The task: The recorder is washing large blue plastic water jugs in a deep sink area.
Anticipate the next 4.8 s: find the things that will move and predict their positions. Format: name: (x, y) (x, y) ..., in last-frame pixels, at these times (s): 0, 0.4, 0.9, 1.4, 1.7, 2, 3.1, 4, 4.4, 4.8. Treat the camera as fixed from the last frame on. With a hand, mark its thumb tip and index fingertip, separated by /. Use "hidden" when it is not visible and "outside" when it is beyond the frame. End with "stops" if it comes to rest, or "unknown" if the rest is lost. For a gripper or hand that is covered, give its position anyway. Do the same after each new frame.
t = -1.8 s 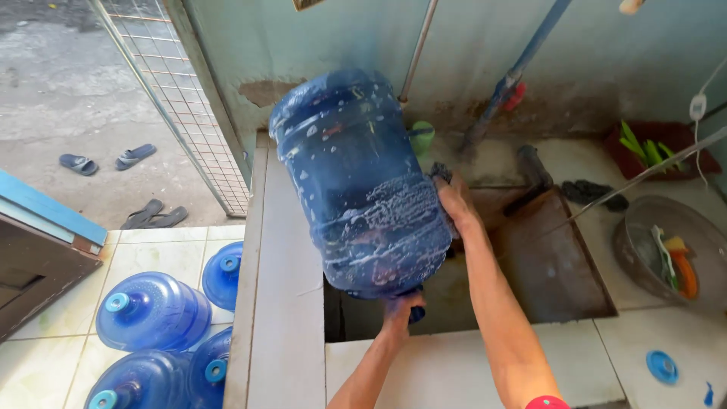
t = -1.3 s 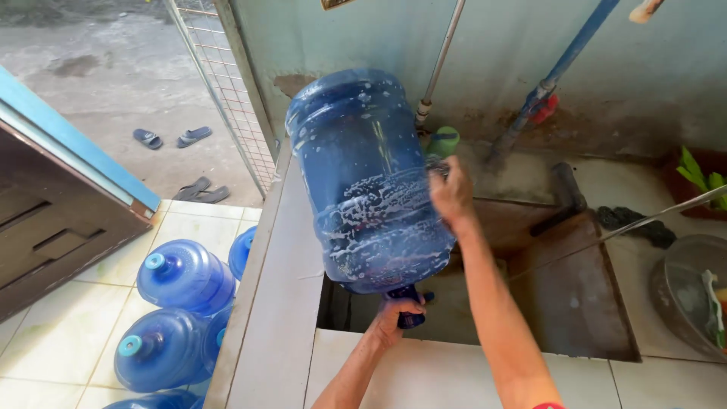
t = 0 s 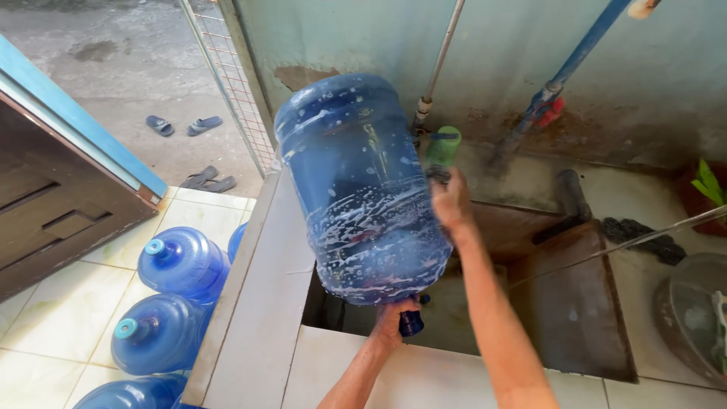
dark mesh scrubbing pad: (438, 176) (371, 211) (445, 201) (455, 221) (443, 245) (459, 230) (430, 180) (419, 209) (444, 208) (402, 239)
left hand: (414, 306)/(410, 291) (413, 302)/(410, 288) (418, 296)/(404, 285) (417, 300)/(406, 285) (411, 299)/(411, 284) (409, 305)/(411, 294) (415, 308)/(412, 294) (404, 306)/(409, 294) (389, 313)/(401, 301) (414, 307)/(402, 293)
right hand: (427, 180)/(433, 172) (378, 216)/(380, 199) (437, 207)/(439, 198) (451, 221)/(448, 219) (445, 242)/(451, 233) (451, 234)/(452, 228) (419, 186)/(425, 177) (416, 216)/(423, 203) (435, 217)/(435, 208) (407, 236)/(411, 220)

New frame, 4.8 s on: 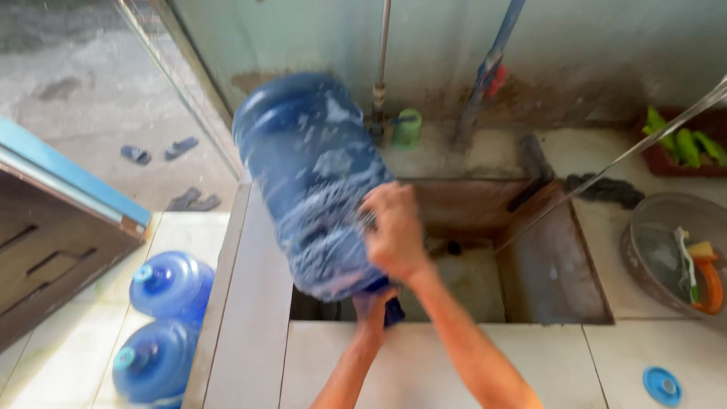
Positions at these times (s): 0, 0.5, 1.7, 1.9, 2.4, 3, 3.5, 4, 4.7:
large blue plastic water jug: (320, 187) (324, 187) (227, 196) (246, 212) (223, 184) (231, 174) (229, 176) (228, 159) (247, 150)
dark mesh scrubbing pad: (367, 218) (370, 169) (224, 208) (237, 136) (262, 152) (250, 88) (288, 94) (311, 133) (350, 177)
left hand: (396, 285)/(384, 273) (398, 291)/(391, 281) (162, 328)/(151, 309) (147, 309)/(140, 297) (200, 166)/(182, 130) (201, 147)/(194, 120) (218, 149)/(207, 120) (277, 147)/(274, 119) (317, 137)/(315, 122)
right hand: (372, 215)/(373, 199) (369, 177)/(377, 162) (230, 202)/(222, 184) (240, 143)/(234, 126) (259, 159)/(261, 139) (252, 92)/(265, 75) (285, 95)/(297, 83) (312, 143)/(314, 125) (348, 167)/(353, 153)

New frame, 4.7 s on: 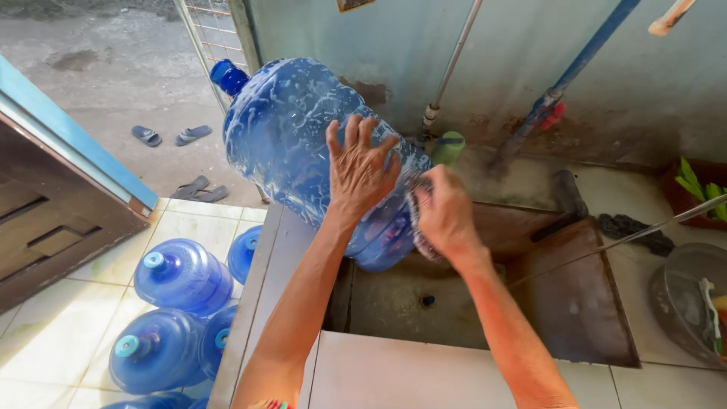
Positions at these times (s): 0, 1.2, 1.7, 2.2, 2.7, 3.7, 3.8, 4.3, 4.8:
large blue plastic water jug: (320, 159) (338, 147) (347, 151) (343, 154) (356, 152) (357, 150) (362, 151) (360, 159) (358, 163)
dark mesh scrubbing pad: (419, 199) (403, 161) (441, 188) (425, 165) (454, 184) (460, 187) (463, 181) (461, 182) (472, 172)
left hand: (392, 155)/(391, 141) (399, 247)/(379, 181) (376, 256)/(338, 206) (403, 250)/(364, 189) (404, 252)/(399, 194) (406, 254)/(405, 204) (406, 254)/(405, 206) (396, 263)/(389, 219) (354, 237)/(333, 230)
right hand: (419, 189)/(427, 176) (408, 164)/(416, 156) (431, 162)/(423, 169) (421, 158)/(434, 145) (443, 164)/(440, 165) (451, 193)/(453, 184) (459, 183)/(457, 178) (456, 186)/(452, 182) (464, 170)/(463, 162)

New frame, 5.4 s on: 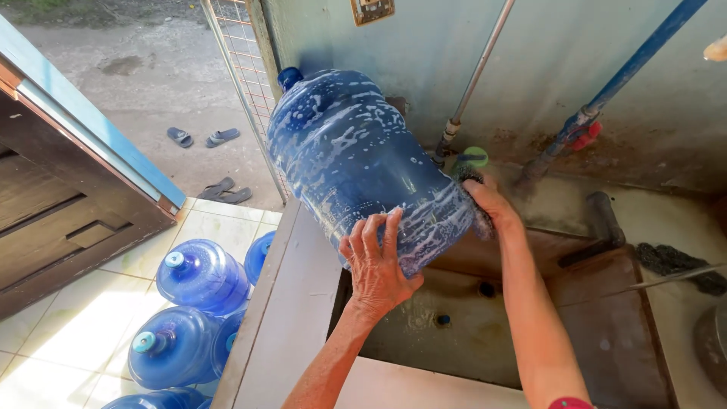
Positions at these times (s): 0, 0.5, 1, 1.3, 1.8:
dark mesh scrubbing pad: (471, 185) (468, 178) (373, 152) (426, 129) (377, 189)
left hand: (415, 272)/(397, 212) (425, 277)/(404, 217) (340, 173)/(338, 142) (326, 168)/(329, 141) (286, 99)/(290, 89)
right hand: (464, 184)/(459, 178) (460, 177)/(465, 167) (380, 160)/(389, 131) (423, 134)/(438, 134) (382, 191)/(393, 169)

